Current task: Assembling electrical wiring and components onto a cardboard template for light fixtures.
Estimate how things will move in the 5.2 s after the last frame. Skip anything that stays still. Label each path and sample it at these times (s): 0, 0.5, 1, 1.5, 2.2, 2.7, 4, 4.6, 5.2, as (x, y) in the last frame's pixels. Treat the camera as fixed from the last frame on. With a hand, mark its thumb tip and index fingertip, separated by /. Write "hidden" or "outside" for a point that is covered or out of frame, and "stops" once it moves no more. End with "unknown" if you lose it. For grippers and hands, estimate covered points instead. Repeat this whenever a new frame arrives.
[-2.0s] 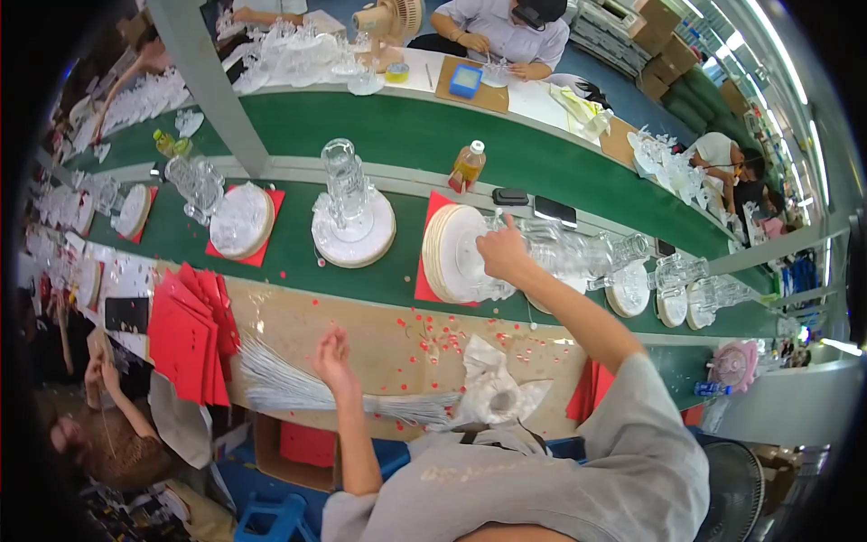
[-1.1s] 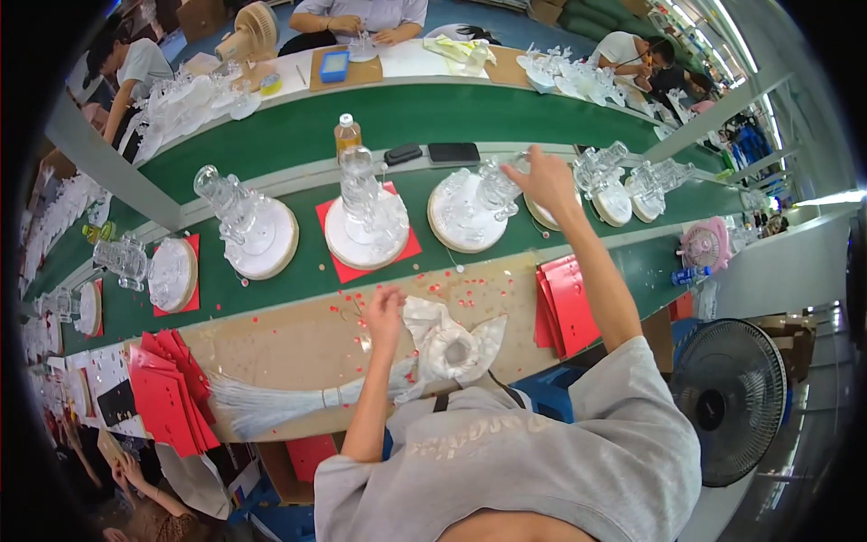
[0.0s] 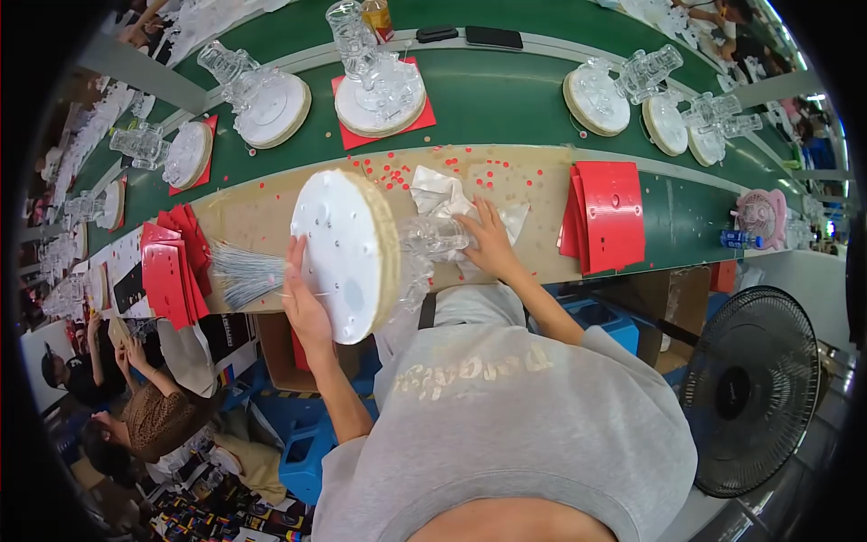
clear ornament lamp with round white base: (359, 253) (501, 211) (524, 215) (524, 199) (504, 199) (509, 194) hidden hidden hidden
punched cardboard sheet, red with brown back: (611, 214) (611, 214) (611, 214) (611, 214) (625, 213) (654, 209) (537, 201) (543, 211) (551, 210)
left hand: (284, 266)/(305, 238) (398, 235)/(427, 190) (370, 195)/(430, 173) (333, 256)/(339, 227) (422, 251)/(429, 283) (428, 245)/(426, 281) (439, 260)/(450, 259) (482, 229)/(462, 155) (489, 219)/(458, 147)
right hand: (464, 246)/(459, 211) (458, 319)/(460, 254) (495, 313)/(488, 248) (515, 295)/(485, 243) (597, 224)/(629, 223) (659, 231)/(659, 227) (600, 207)/(605, 175) (604, 216)/(614, 178) (609, 211)/(613, 173)

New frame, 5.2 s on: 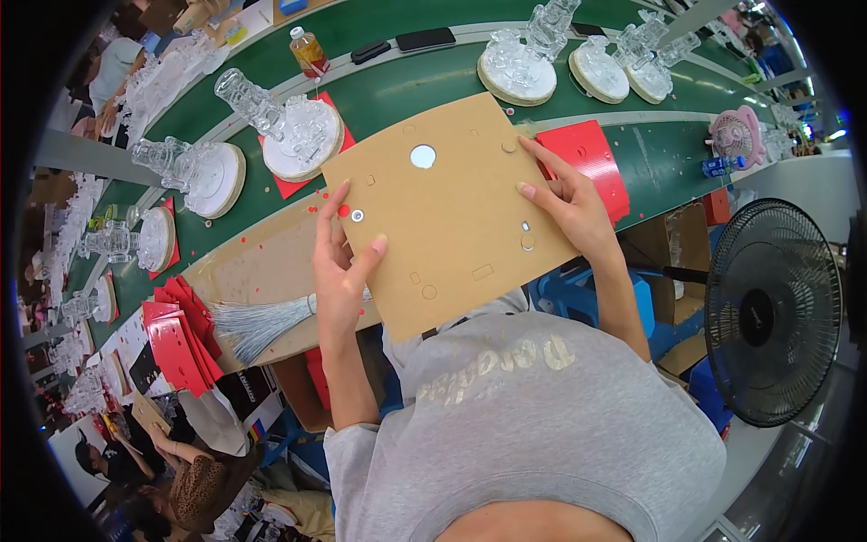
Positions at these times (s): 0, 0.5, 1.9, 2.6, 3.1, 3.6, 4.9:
punched cardboard sheet, red with brown back: (447, 213) (454, 219) (448, 178) (447, 177) (483, 168) (489, 176) (501, 173)
thin silver tie wire: hidden hidden hidden hidden (636, 190) hidden (663, 135)
left hand: (388, 241)/(347, 180) (397, 233)/(364, 177) (460, 235)/(447, 193) (478, 251)/(464, 205) (472, 267)/(484, 212) (490, 277)/(494, 214) (507, 269)/(527, 211)
right hand: (522, 189)/(522, 145) (494, 173)/(489, 127) (382, 259)/(378, 255) (445, 246)/(442, 233) (704, 177)/(699, 169) (549, 200)/(537, 190) (575, 203)/(556, 193)

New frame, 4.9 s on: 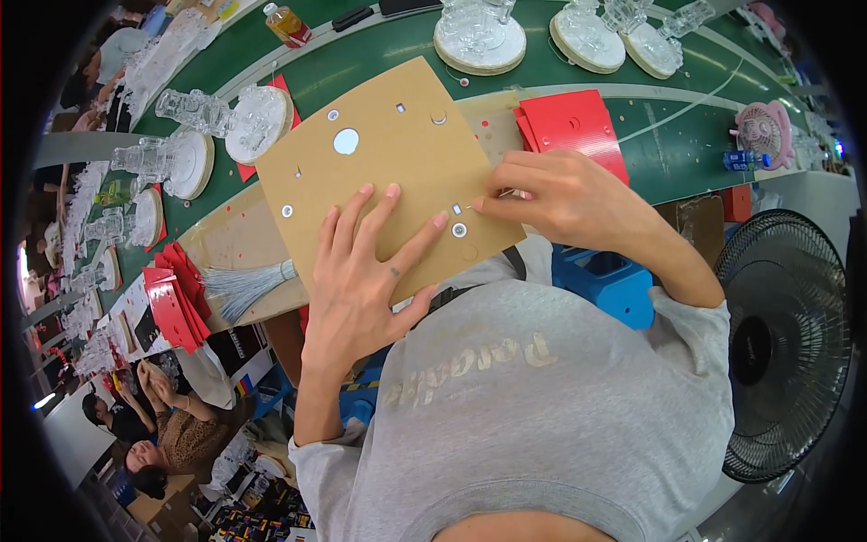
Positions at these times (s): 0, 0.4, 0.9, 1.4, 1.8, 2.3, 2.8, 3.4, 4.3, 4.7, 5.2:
punched cardboard sheet, red with brown back: (386, 183) (388, 179) (393, 175) (396, 170) (395, 171) (398, 168) (391, 169) (399, 179) (422, 179) (425, 170) (429, 161)
thin silver tie wire: (657, 122) (661, 112) (658, 127) (643, 116) (619, 112) (628, 123) (619, 126) (571, 149) (553, 162) (551, 161) (547, 156)
left hand: (424, 285)/(444, 221) (429, 282)/(450, 221) (434, 281)/(457, 218) (432, 278)/(458, 215) (433, 277)/(456, 217) (432, 274)/(454, 221) (443, 229)/(427, 206) (424, 244)/(403, 245) (390, 268)/(344, 190) (391, 254)/(351, 182) (397, 246)/(358, 176)
right hand: (519, 210)/(487, 198) (510, 215)/(478, 197) (513, 217)/(488, 195) (525, 200)/(491, 189) (518, 203)/(489, 192) (519, 198)/(497, 184) (506, 215)/(487, 198) (507, 261)/(470, 189) (444, 248)/(407, 239) (466, 247)/(414, 230) (463, 245)/(420, 220)

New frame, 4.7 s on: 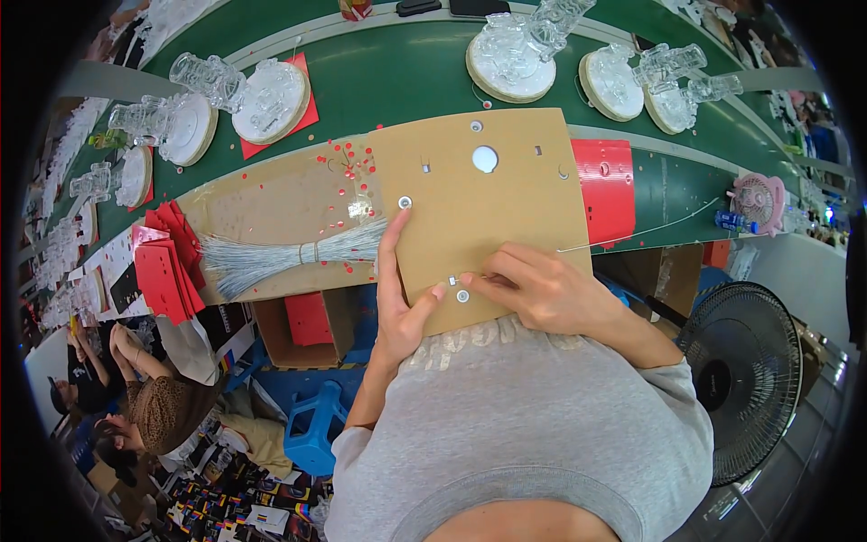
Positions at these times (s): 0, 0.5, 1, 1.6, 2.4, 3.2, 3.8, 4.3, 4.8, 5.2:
punched cardboard sheet, red with brown back: (484, 217) (487, 209) (488, 208) (480, 206) (477, 204) (466, 210) (454, 214) (472, 223) (476, 224) (482, 227)
thin silver tie wire: (597, 244) (594, 237) (601, 227) (592, 226) (570, 230) (562, 235) (547, 248) (579, 251) (589, 244) (571, 247)
left hand: (439, 290)/(405, 209) (444, 283)/(413, 204) (445, 282)/(418, 208) (441, 291)/(405, 204) (433, 277)/(410, 233) (405, 275)/(403, 283) (399, 216)/(397, 179) (466, 243)/(493, 196) (482, 234)/(518, 190) (485, 242)/(519, 195)
right hand: (507, 295)/(469, 277) (505, 293)/(473, 266) (512, 276)/(486, 264) (507, 276)/(487, 261) (487, 276)/(472, 263) (470, 283)/(451, 272) (448, 291)/(439, 278) (671, 202)/(665, 181) (667, 221)/(674, 218) (664, 186)/(648, 177)

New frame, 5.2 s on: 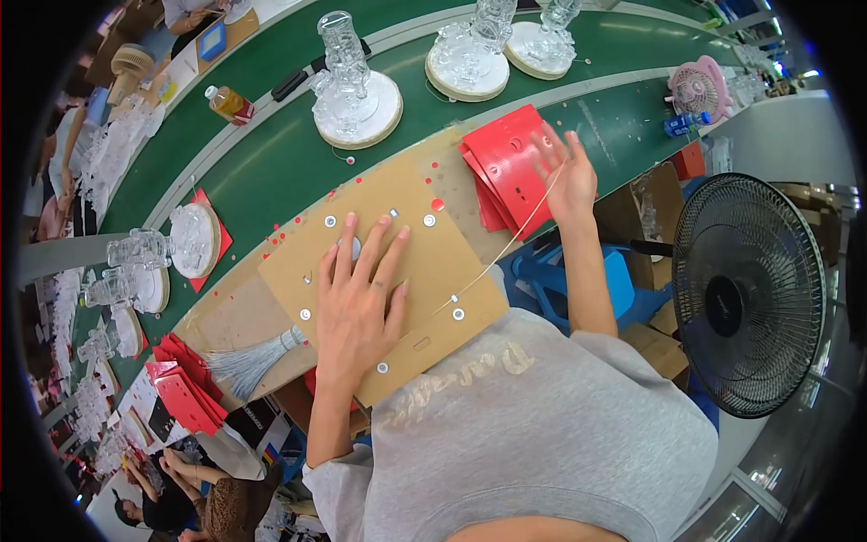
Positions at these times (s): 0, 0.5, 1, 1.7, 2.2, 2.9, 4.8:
punched cardboard sheet, red with brown back: (382, 275) (383, 279) (383, 282) (390, 283) (396, 280) (399, 278) (421, 277)
thin silver tie wire: (515, 238) (515, 248) (517, 261) (529, 257) (535, 250) (537, 254) (492, 299)
left hand: (395, 286)/(402, 229) (405, 288)/(404, 229) (413, 291)/(402, 226) (422, 287)/(411, 220) (429, 287)/(418, 219) (431, 286)/(424, 221) (363, 247)/(357, 257)
right hand: (577, 129)/(563, 127) (495, 118)/(474, 106) (465, 210)/(428, 200) (475, 212)/(436, 201) (485, 204)/(442, 196) (478, 210)/(443, 200) (444, 239)/(431, 223)

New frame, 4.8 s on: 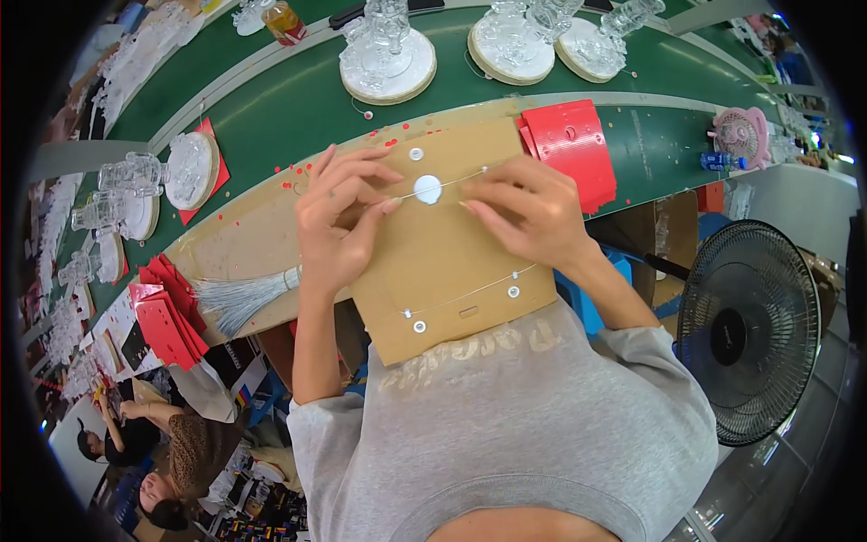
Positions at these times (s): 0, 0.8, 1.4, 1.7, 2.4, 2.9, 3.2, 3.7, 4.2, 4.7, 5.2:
punched cardboard sheet, red with brown back: (440, 241) (452, 232) (463, 232) (466, 229) (479, 226) (484, 221) (490, 220) (470, 202) (474, 198) (488, 199) (493, 198)
thin silver tie wire: (508, 278) (517, 268) (529, 265) (531, 262) (544, 257) (552, 252) (556, 253) (557, 209) (560, 204) (558, 201) (563, 197)
left hand: (385, 198)/(378, 207) (377, 194)/(336, 136) (390, 202)/(341, 138) (397, 199)/(349, 133) (409, 198)/(362, 128) (415, 201)/(376, 128) (420, 196)/(380, 123) (372, 187)/(376, 166) (378, 183)/(379, 189) (372, 189)/(375, 196) (389, 178)/(395, 188)
right hand: (470, 208)/(463, 189) (443, 182)/(413, 177) (459, 206)/(419, 189) (458, 207)/(417, 185) (472, 194)/(433, 183) (471, 194)/(444, 180) (472, 192)/(450, 178) (553, 203)/(560, 176) (552, 213)/(553, 180) (549, 226)/(554, 191) (561, 231)/(562, 201)

